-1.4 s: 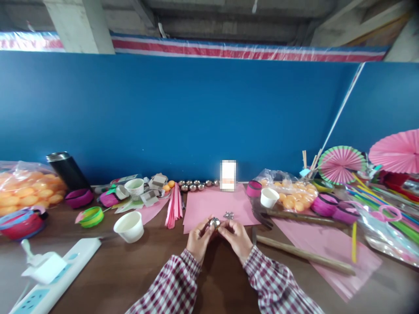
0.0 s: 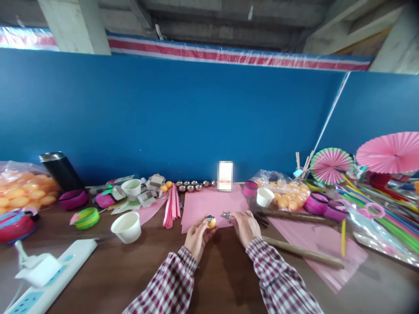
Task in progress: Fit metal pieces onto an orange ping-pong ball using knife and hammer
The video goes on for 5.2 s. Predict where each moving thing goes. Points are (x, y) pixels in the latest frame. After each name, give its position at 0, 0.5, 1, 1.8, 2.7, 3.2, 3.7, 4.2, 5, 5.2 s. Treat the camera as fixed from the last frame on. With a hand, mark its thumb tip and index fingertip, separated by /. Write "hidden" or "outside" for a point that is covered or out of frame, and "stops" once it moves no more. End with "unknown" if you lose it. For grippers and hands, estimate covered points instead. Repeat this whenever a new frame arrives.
right hand: (234, 218)/(231, 219) (236, 220)/(234, 223) (236, 217)/(235, 220) (219, 223)/(219, 224) (218, 224)/(216, 228) (217, 224)/(215, 228) (218, 224)/(215, 227) (217, 225)/(215, 227) (217, 226)/(218, 228) (217, 226)/(218, 228)

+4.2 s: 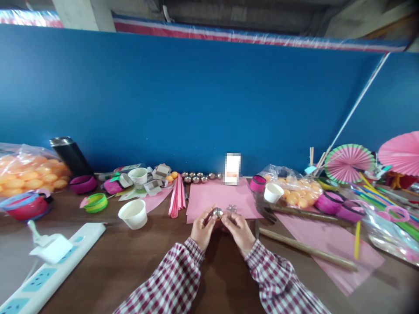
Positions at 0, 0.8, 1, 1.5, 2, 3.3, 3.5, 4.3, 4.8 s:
small wooden-handled hammer: (302, 247) (302, 247) (302, 247) (302, 247) (302, 247) (269, 246) (251, 242) stops
right hand: (223, 218)/(221, 219) (223, 219)/(224, 221) (223, 219)/(224, 221) (224, 216)/(224, 219) (221, 220)/(221, 214) (258, 234)/(251, 222) (244, 234)/(233, 216) (244, 231)/(234, 211) (240, 232)/(231, 211)

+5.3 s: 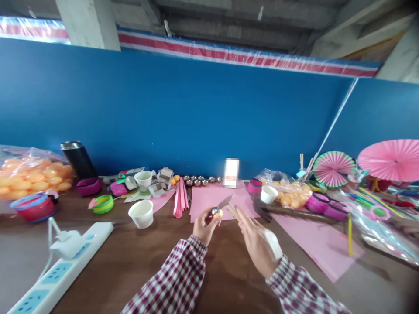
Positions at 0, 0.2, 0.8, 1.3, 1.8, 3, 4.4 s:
small wooden-handled hammer: (251, 227) (252, 225) (256, 224) (266, 223) (293, 240) stops
right hand: (243, 226)/(235, 207) (245, 223)/(239, 205) (249, 220)/(242, 203) (256, 219)/(250, 204) (276, 233)/(267, 226) (227, 214)/(226, 218) (226, 216)/(225, 219)

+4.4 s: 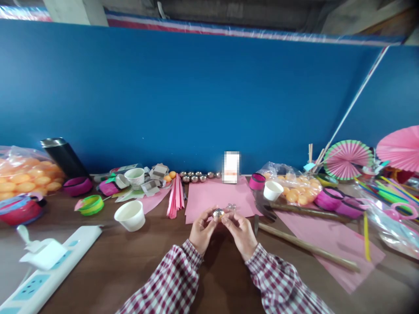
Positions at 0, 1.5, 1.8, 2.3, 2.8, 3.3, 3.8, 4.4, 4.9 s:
left hand: (217, 218)/(217, 207) (218, 220)/(218, 208) (219, 220)/(219, 208) (217, 219)/(217, 206) (218, 219)/(216, 207) (214, 214)/(217, 206) (214, 214)/(217, 206) (211, 211)/(213, 210) (209, 210)/(212, 212)
right hand: (224, 218)/(222, 220) (224, 222)/(222, 211) (224, 222)/(221, 212) (224, 219)/(223, 211) (222, 221)/(223, 212) (226, 217)/(224, 210) (225, 217)/(222, 211) (237, 207)/(233, 204) (239, 211)/(235, 212)

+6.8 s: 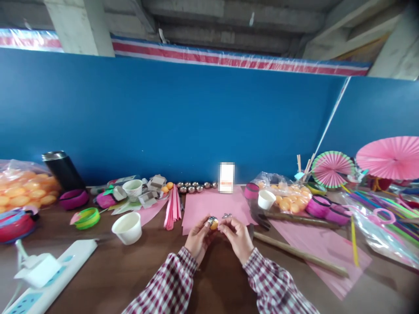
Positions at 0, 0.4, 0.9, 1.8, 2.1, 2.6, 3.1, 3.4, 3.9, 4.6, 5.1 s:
right hand: (221, 225)/(220, 225) (220, 226)/(219, 229) (219, 227)/(218, 231) (219, 227)/(218, 232) (219, 227)/(217, 232) (218, 228)/(218, 234) (219, 228)/(219, 218) stops

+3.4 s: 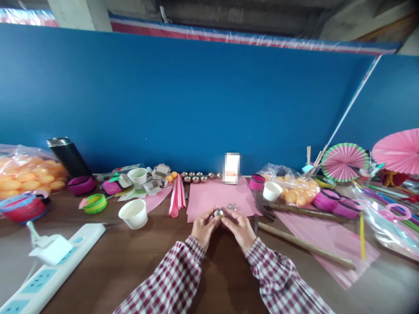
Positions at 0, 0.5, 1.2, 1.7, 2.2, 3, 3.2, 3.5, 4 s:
left hand: (219, 217)/(217, 206) (220, 218)/(218, 207) (217, 214)/(217, 207) (217, 213)/(217, 211) (219, 216)/(219, 213) (219, 214)/(223, 214) stops

